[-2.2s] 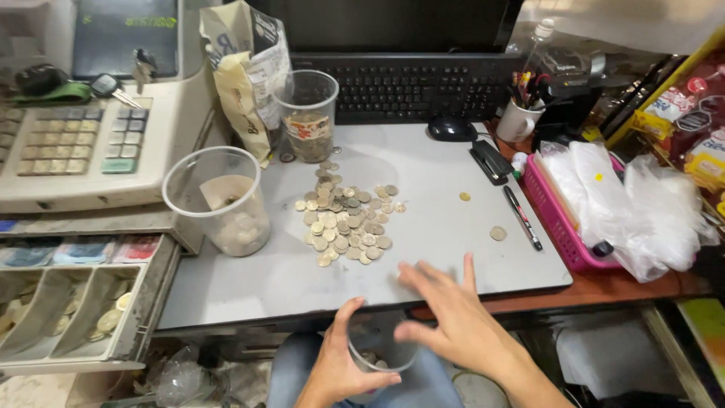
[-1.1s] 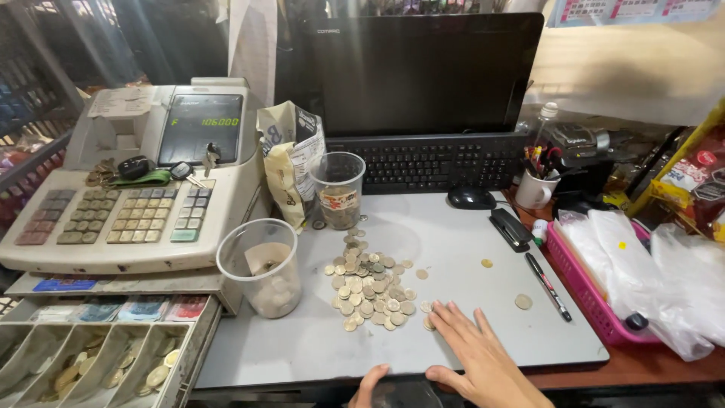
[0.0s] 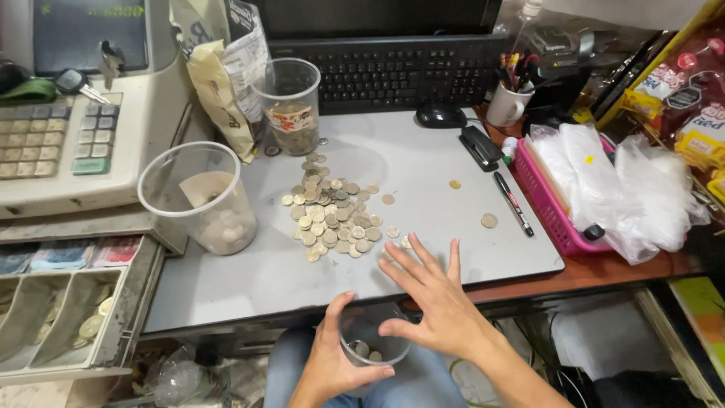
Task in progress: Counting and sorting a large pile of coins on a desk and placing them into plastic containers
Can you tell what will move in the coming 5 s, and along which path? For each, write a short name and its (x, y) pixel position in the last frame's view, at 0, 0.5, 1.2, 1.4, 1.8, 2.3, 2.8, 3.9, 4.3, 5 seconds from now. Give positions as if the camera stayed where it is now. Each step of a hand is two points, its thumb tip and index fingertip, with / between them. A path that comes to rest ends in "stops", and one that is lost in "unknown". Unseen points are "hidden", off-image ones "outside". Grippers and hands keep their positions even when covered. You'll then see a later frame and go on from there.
right hand: (379, 335)/(378, 261) (380, 331)/(378, 260) (388, 305)/(399, 242) (382, 359)/(380, 283) (376, 297)/(387, 233) (378, 250)/(384, 195) (392, 336)/(384, 266) (382, 354)/(376, 286) (358, 322)/(358, 250) (374, 325)/(376, 267)

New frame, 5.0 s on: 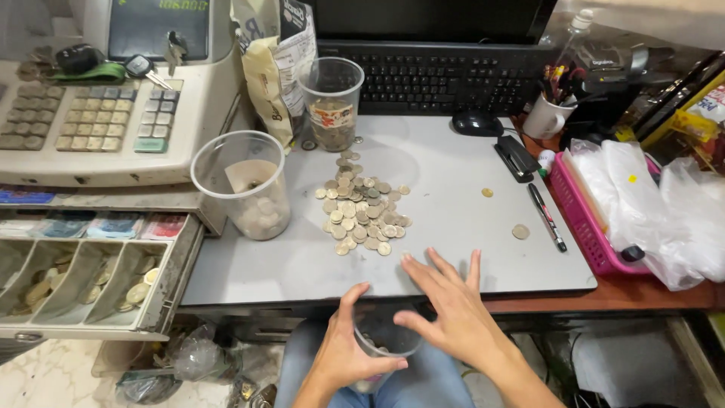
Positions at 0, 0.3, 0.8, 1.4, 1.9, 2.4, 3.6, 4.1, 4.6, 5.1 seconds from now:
right hand: (395, 322)/(402, 265) (388, 340)/(385, 279) (400, 355)/(393, 295) (401, 355)/(395, 283) (385, 341)/(385, 269) (386, 308)/(398, 238) (390, 295)/(405, 226) (400, 304)/(405, 229) (410, 355)/(410, 274) (402, 315)/(415, 248)

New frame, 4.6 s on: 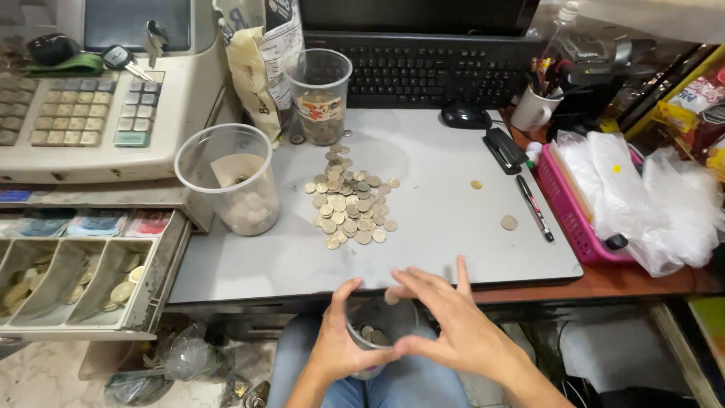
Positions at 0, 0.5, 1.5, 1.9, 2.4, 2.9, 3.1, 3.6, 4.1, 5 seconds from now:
right hand: (397, 346)/(396, 266) (389, 307)/(401, 240) (359, 199)/(355, 156) (352, 195)/(343, 170) (414, 255)/(407, 198) (415, 347)/(395, 283) (409, 305)/(395, 244) (416, 362)/(398, 286) (407, 308)/(419, 248) (391, 331)/(389, 263)

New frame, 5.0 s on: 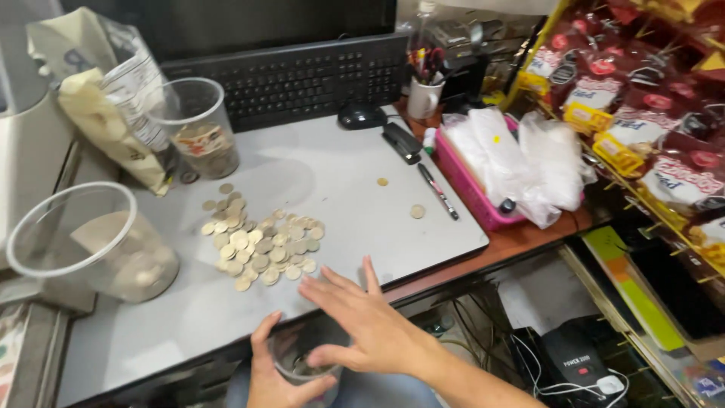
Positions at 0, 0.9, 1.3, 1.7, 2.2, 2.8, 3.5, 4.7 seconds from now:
right hand: (311, 361)/(301, 289) (293, 305)/(293, 244) (307, 299)/(305, 251) (309, 289)/(315, 235) (309, 284)/(314, 241) (309, 284)/(312, 252) stops

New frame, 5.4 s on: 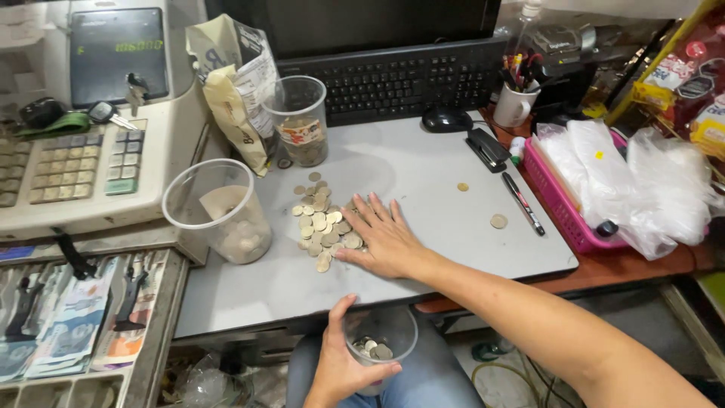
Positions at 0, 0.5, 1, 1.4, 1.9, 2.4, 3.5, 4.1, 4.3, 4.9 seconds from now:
clear plastic tub with purple label: (378, 338) (383, 356) (375, 196) (408, 182) (405, 200) (402, 205) (398, 203) (397, 192) (417, 192) (376, 195)
pile of silver coins: (330, 223) (312, 210) (331, 203) stops
left hand: (397, 368)/(352, 298) (402, 396)/(372, 319) (384, 178)/(339, 173) (398, 252)/(338, 186) (402, 245)/(350, 189) (395, 244)/(350, 194) (391, 238)/(355, 200) (381, 235)/(347, 198) (382, 237)/(350, 201) (375, 247)/(307, 184)
right hand: (337, 253)/(342, 206) (320, 212)/(330, 171) (415, 228)/(393, 196) (433, 204)/(438, 174) (440, 198)/(447, 171) (437, 202)/(442, 172) (429, 195)/(437, 169) (409, 180)/(441, 146) (429, 182)/(465, 148) (427, 180)/(411, 195)

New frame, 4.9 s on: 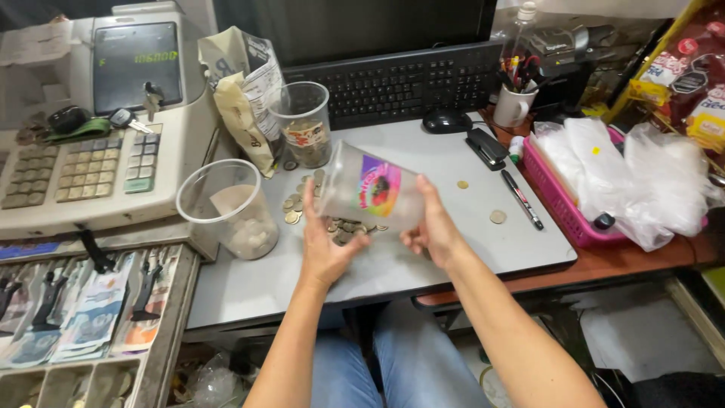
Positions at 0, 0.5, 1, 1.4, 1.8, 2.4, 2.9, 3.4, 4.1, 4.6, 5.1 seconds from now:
clear plastic tub with purple label: (373, 189) (327, 209) (334, 211) (333, 211) (335, 215) (336, 216) (338, 221) (253, 235) (151, 253) (222, 314) (331, 289)
small gold coin: (462, 185) (462, 185) (462, 185) (462, 185) (462, 185) (456, 190) hidden hidden hidden hidden (261, 268)
left hand: (372, 238)/(308, 180) (351, 225)/(277, 185) (346, 226)/(278, 183) (345, 228)/(280, 183) (348, 232)/(283, 183) (346, 231)/(287, 182) (349, 234)/(291, 183) (258, 276)/(171, 204) (177, 301)/(22, 238) (108, 283)/(204, 263) (331, 297)/(339, 295)
right hand: (420, 173)/(408, 190) (418, 238)/(415, 220) (493, 227)/(490, 207) (493, 224)/(495, 207) (487, 218)/(487, 200) (458, 201)/(456, 190) (488, 228)/(480, 225) (455, 292)/(432, 282) (275, 268)/(283, 274) (337, 241)/(328, 212) (379, 250)/(369, 226)

